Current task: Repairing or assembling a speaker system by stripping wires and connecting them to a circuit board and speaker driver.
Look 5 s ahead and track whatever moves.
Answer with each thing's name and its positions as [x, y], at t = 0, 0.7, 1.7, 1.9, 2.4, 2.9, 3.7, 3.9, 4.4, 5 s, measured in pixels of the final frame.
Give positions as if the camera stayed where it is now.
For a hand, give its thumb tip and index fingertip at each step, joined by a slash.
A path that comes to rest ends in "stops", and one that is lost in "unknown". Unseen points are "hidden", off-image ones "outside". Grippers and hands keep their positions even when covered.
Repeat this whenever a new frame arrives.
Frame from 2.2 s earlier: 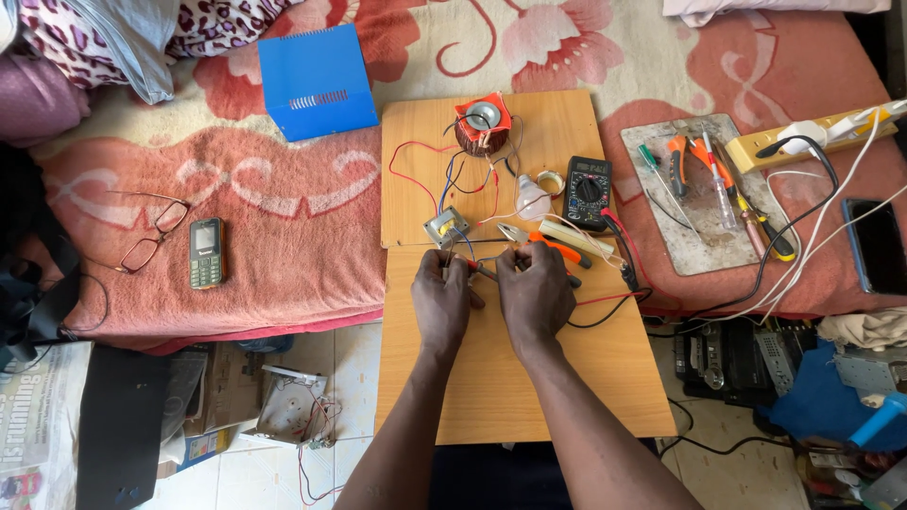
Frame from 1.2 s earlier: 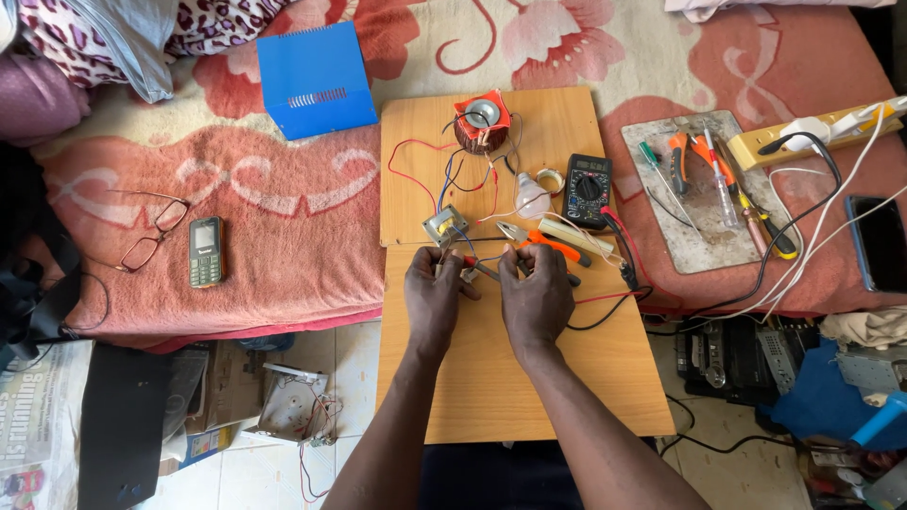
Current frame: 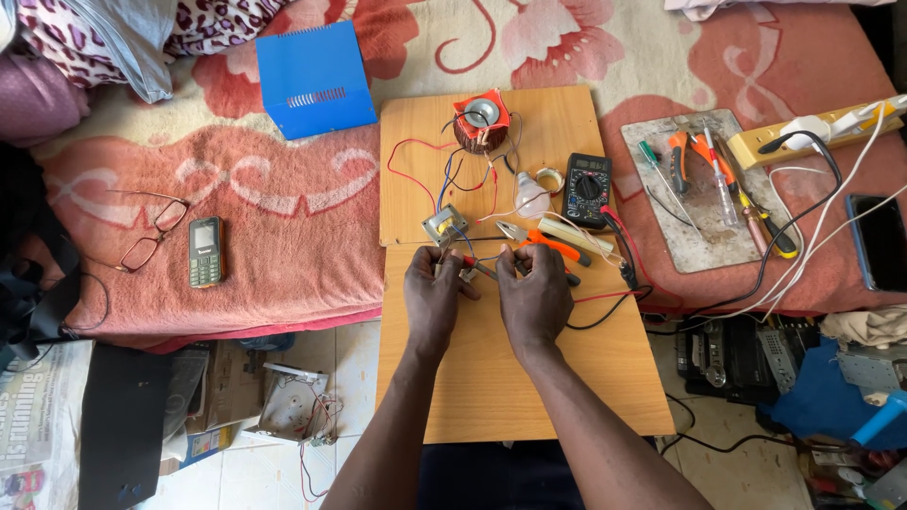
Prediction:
right hand: [506, 250]/[519, 260] [505, 250]/[519, 260] [506, 250]/[519, 260] [506, 250]/[518, 260] [506, 251]/[519, 260] [506, 250]/[519, 258] [488, 251]/[502, 258] [483, 252]/[496, 258] [481, 253]/[492, 257] [490, 256]/[499, 244]

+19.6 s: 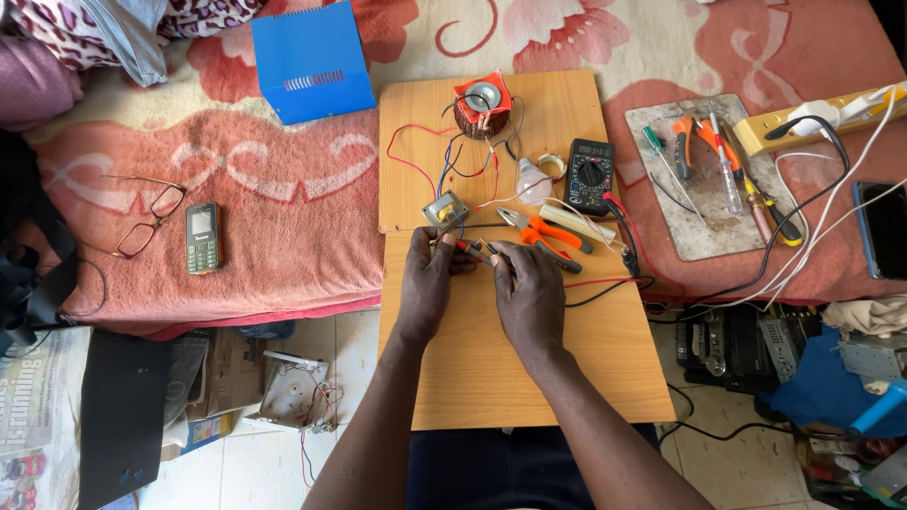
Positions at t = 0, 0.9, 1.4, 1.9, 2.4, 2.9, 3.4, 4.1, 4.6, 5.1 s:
red and black multimeter probes: [480, 255] [481, 255] [481, 255] [490, 258] [496, 255] [508, 252] [505, 250] [502, 242] [529, 264] [529, 264]
white light bulb: [531, 184] [531, 184] [531, 184] [531, 184] [531, 184] [531, 184] [531, 184] [531, 184] [535, 173] [557, 165]
right hand: [497, 255]/[495, 239] [496, 255]/[494, 241] [497, 255]/[494, 240] [483, 266]/[492, 242] [498, 265]/[499, 240] [514, 265]/[513, 242] [512, 262]/[509, 240] [512, 255]/[504, 237] [541, 166]/[551, 151] [544, 181]/[569, 150]

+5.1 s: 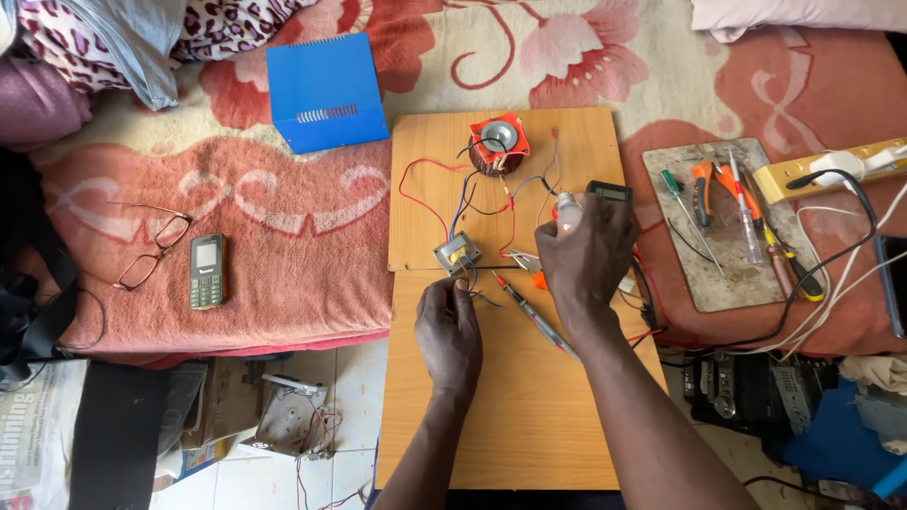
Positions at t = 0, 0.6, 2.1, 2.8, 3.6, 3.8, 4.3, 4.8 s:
white light bulb: [568, 217] [562, 266] [538, 261] stops
thin wire with red end: [554, 149] [531, 197] [518, 262] [519, 285] [517, 294] [516, 296] [517, 298] [522, 293]
left hand: [457, 283]/[464, 289] [522, 243]/[507, 240] [522, 269]/[531, 262] [519, 295]/[520, 289] [512, 297]/[521, 299] [513, 297]/[523, 300] [516, 295]/[520, 303] [527, 299]/[526, 297]
right hand: [555, 232]/[581, 203] [544, 276]/[550, 257] [500, 303]/[508, 298] [526, 276]/[527, 262] [526, 282]/[530, 269] [525, 281]/[528, 268] [523, 282]/[524, 270] [531, 278]/[533, 268]

